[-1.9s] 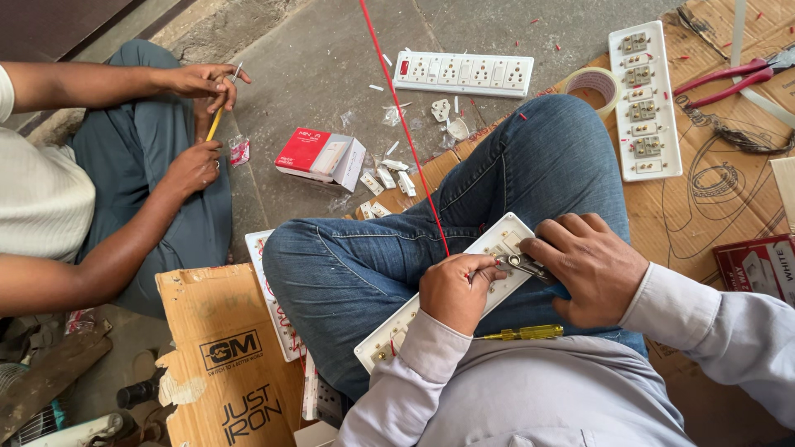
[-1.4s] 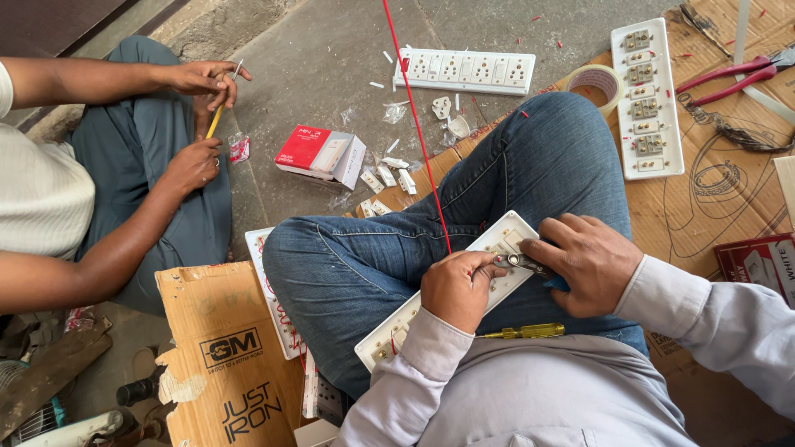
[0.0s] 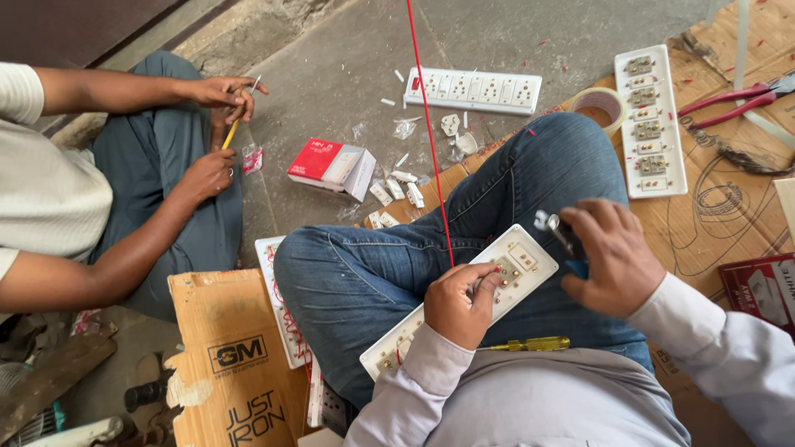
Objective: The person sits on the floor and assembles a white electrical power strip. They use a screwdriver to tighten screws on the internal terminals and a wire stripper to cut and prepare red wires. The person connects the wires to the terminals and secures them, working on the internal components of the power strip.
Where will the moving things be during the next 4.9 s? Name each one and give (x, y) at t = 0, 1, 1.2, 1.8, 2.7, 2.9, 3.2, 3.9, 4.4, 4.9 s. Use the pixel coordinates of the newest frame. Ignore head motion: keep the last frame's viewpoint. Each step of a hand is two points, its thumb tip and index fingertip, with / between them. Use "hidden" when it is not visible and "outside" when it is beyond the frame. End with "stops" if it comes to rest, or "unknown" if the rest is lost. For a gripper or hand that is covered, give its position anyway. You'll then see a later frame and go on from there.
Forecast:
blue-handled wire stripper: (565, 238) (550, 301) (550, 297) (558, 296) (566, 186) stops
long red wire: (439, 186) (450, 190) (448, 192) (450, 193) (484, 189) (523, 191) (539, 192) (560, 199) (500, 199) (451, 202)
left hand: (498, 276)/(495, 269) (514, 280)/(515, 271) (514, 280)/(516, 272) (508, 278)/(513, 270) (428, 303)/(496, 274) (403, 300)/(489, 268) (483, 306)/(473, 267) (458, 323)/(474, 310) (405, 329)/(404, 309) (396, 346)/(391, 343)
right hand: (569, 276)/(564, 210) (565, 337)/(537, 269) (565, 330)/(535, 267) (569, 326)/(560, 285) (538, 281)/(512, 231) (524, 320)/(497, 263) (547, 313)/(533, 301) (497, 324)/(498, 314) (442, 330)/(460, 327) (421, 348)/(426, 345)

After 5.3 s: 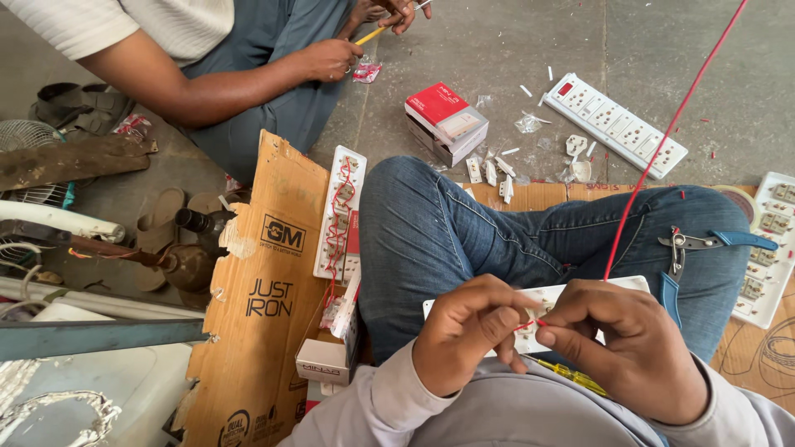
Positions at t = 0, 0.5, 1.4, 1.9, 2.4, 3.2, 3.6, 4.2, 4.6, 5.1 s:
open white power strip panel: (537, 310) (537, 310) (552, 313) (554, 313) (554, 314) (554, 313) (556, 314) (552, 319) (539, 319) (551, 296)
long red wire: (634, 196) (612, 208) (610, 223) (601, 223) (603, 224) (596, 221) (597, 223) (587, 224) (582, 217) (596, 56)
left hand: (516, 319)/(536, 307) (503, 314)/(513, 314) (481, 320)/(491, 317) (483, 323)/(487, 314) (484, 326)/(484, 316) (476, 322)/(491, 316) (482, 324)/(488, 317) (474, 325)/(486, 325) (492, 284)/(511, 278) (601, 142)/(622, 150)
right hand: (543, 337)/(553, 333) (526, 332)/(531, 330) (536, 332)/(526, 322) (534, 331)/(529, 327) (536, 334)/(531, 328) (528, 333)/(524, 325) (528, 331)/(523, 322) (512, 327)/(505, 309) (508, 329)/(505, 317) (504, 305)/(507, 298)

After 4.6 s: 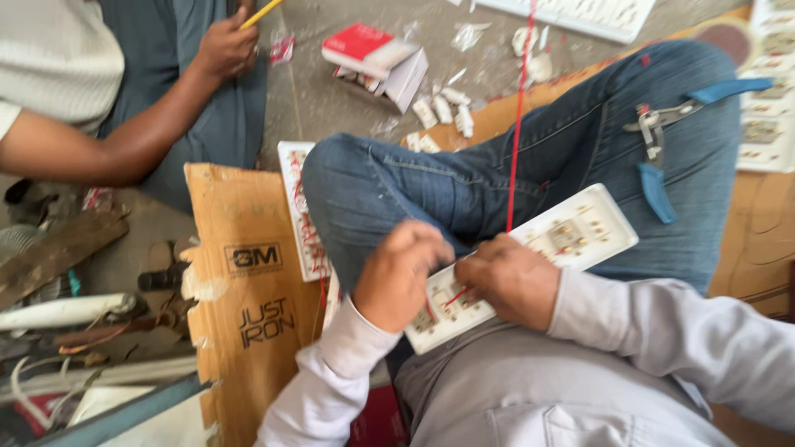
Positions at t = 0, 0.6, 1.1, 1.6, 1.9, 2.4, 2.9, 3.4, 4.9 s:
open white power strip panel: (515, 267) (535, 237) (520, 243) (473, 261) (489, 254) (481, 252) (475, 249) (475, 245) (530, 246)
yellow screwdriver: hidden hidden hidden (536, 293) (589, 282) (456, 276) (437, 280) hidden (564, 317)
long red wire: (515, 155) outside (446, 100) (363, 217) (380, 215) (376, 211) (381, 205) (381, 199) (412, 168)
left hand: (436, 259)/(452, 249) (496, 74)/(524, 73) (437, 181)/(435, 151) (417, 340)/(393, 283) (441, 309)/(421, 283) (445, 309)/(430, 289) (447, 305)/(436, 285) (446, 295)/(438, 281) (506, 240)/(511, 231)
right hand: (474, 294)/(467, 284) (474, 265)/(476, 258) (487, 278)/(496, 270) (569, 304)/(561, 280) (617, 293)/(613, 271) (500, 284)/(457, 276) (485, 288)/(450, 281) (463, 290)/(458, 283) (659, 216)/(698, 88)

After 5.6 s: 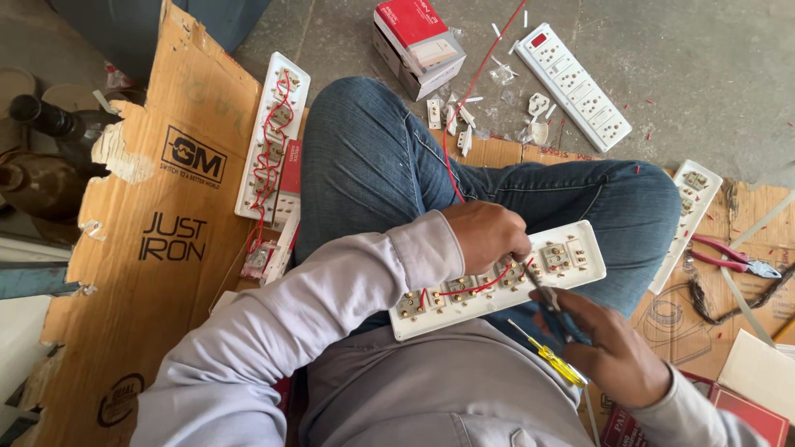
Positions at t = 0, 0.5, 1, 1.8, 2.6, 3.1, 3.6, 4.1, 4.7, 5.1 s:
blue-handled wire stripper: (554, 310) (535, 311) (592, 320) (599, 331) (578, 311) (570, 295) (531, 307) (507, 304) (510, 312) (555, 342)
long red wire: (447, 155) (446, 158) (488, 161) (521, 169) (534, 180) (533, 182) (476, 189) (466, 194) (476, 191) (510, 186)
left hand: (501, 255)/(514, 258) (505, 262)/(519, 265) (515, 261)/(520, 259) (506, 285)/(515, 286) (528, 305)/(528, 301) (523, 277)/(475, 302) (476, 289)/(473, 281) (465, 294)/(466, 287) (495, 303)/(455, 301) (481, 284)/(474, 281)
right hand: (566, 352)/(537, 295) (551, 356)/(532, 286) (570, 363)/(562, 306) (581, 373)/(553, 299) (559, 327)/(567, 280) (543, 337)/(536, 283) (522, 343)/(528, 285) (506, 334)/(506, 279) (502, 337)/(509, 286) (519, 373)/(546, 311)

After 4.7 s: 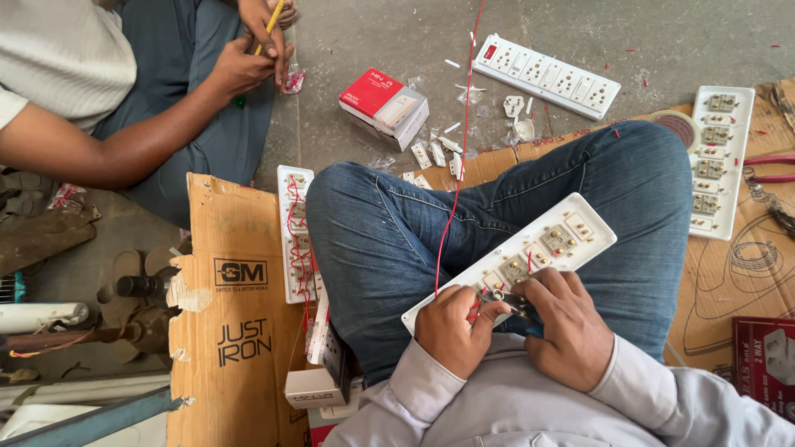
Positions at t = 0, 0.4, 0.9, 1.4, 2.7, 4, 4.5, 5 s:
blue-handled wire stripper: (523, 308) (582, 323) (585, 302) (588, 278) stops
long red wire: (453, 209) (461, 202) (526, 181) (537, 188) (524, 195) (529, 197) (493, 209) (451, 206)
left hand: (508, 303)/(472, 313) (461, 298)/(466, 294) (497, 288)/(492, 250) (441, 320)/(442, 314) (437, 320)/(433, 299) (445, 320)/(441, 320) (475, 261)/(499, 262) (457, 309)/(461, 299)
right hand: (534, 332)/(519, 282) (566, 362)/(567, 293) (537, 283)/(522, 267) (472, 314)/(461, 304) (464, 320)/(458, 310) (461, 322)/(456, 310) (461, 358)/(442, 345) (482, 335)/(463, 327)

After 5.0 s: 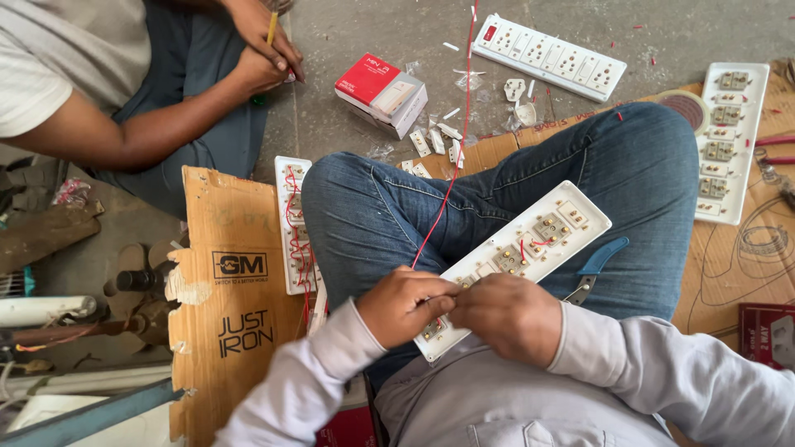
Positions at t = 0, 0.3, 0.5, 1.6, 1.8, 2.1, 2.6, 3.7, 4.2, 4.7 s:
yellow screwdriver: hidden hidden (557, 325) (557, 325) (557, 325) (557, 325) (578, 331) (558, 266) (501, 269) hidden
long red wire: (445, 201) (435, 210) (434, 210) (434, 209) (433, 206) (429, 207) (434, 196) stops
left hand: (453, 305)/(457, 295) (484, 293)/(470, 265) (474, 286)/(468, 281) (476, 288)/(479, 282) (474, 295)/(480, 282) (473, 285)/(479, 268) (489, 280)/(493, 269) (491, 275)/(503, 263) (497, 274)/(504, 269) (500, 274)/(507, 268)
right hand: (478, 331)/(459, 323) (485, 279)/(483, 274) (486, 277)/(485, 274) (497, 279)/(494, 270) (507, 282)/(488, 273) (553, 290)/(541, 280) (564, 331)/(557, 316) (583, 275)/(577, 253) (550, 274)/(517, 263) (527, 266)/(510, 256)

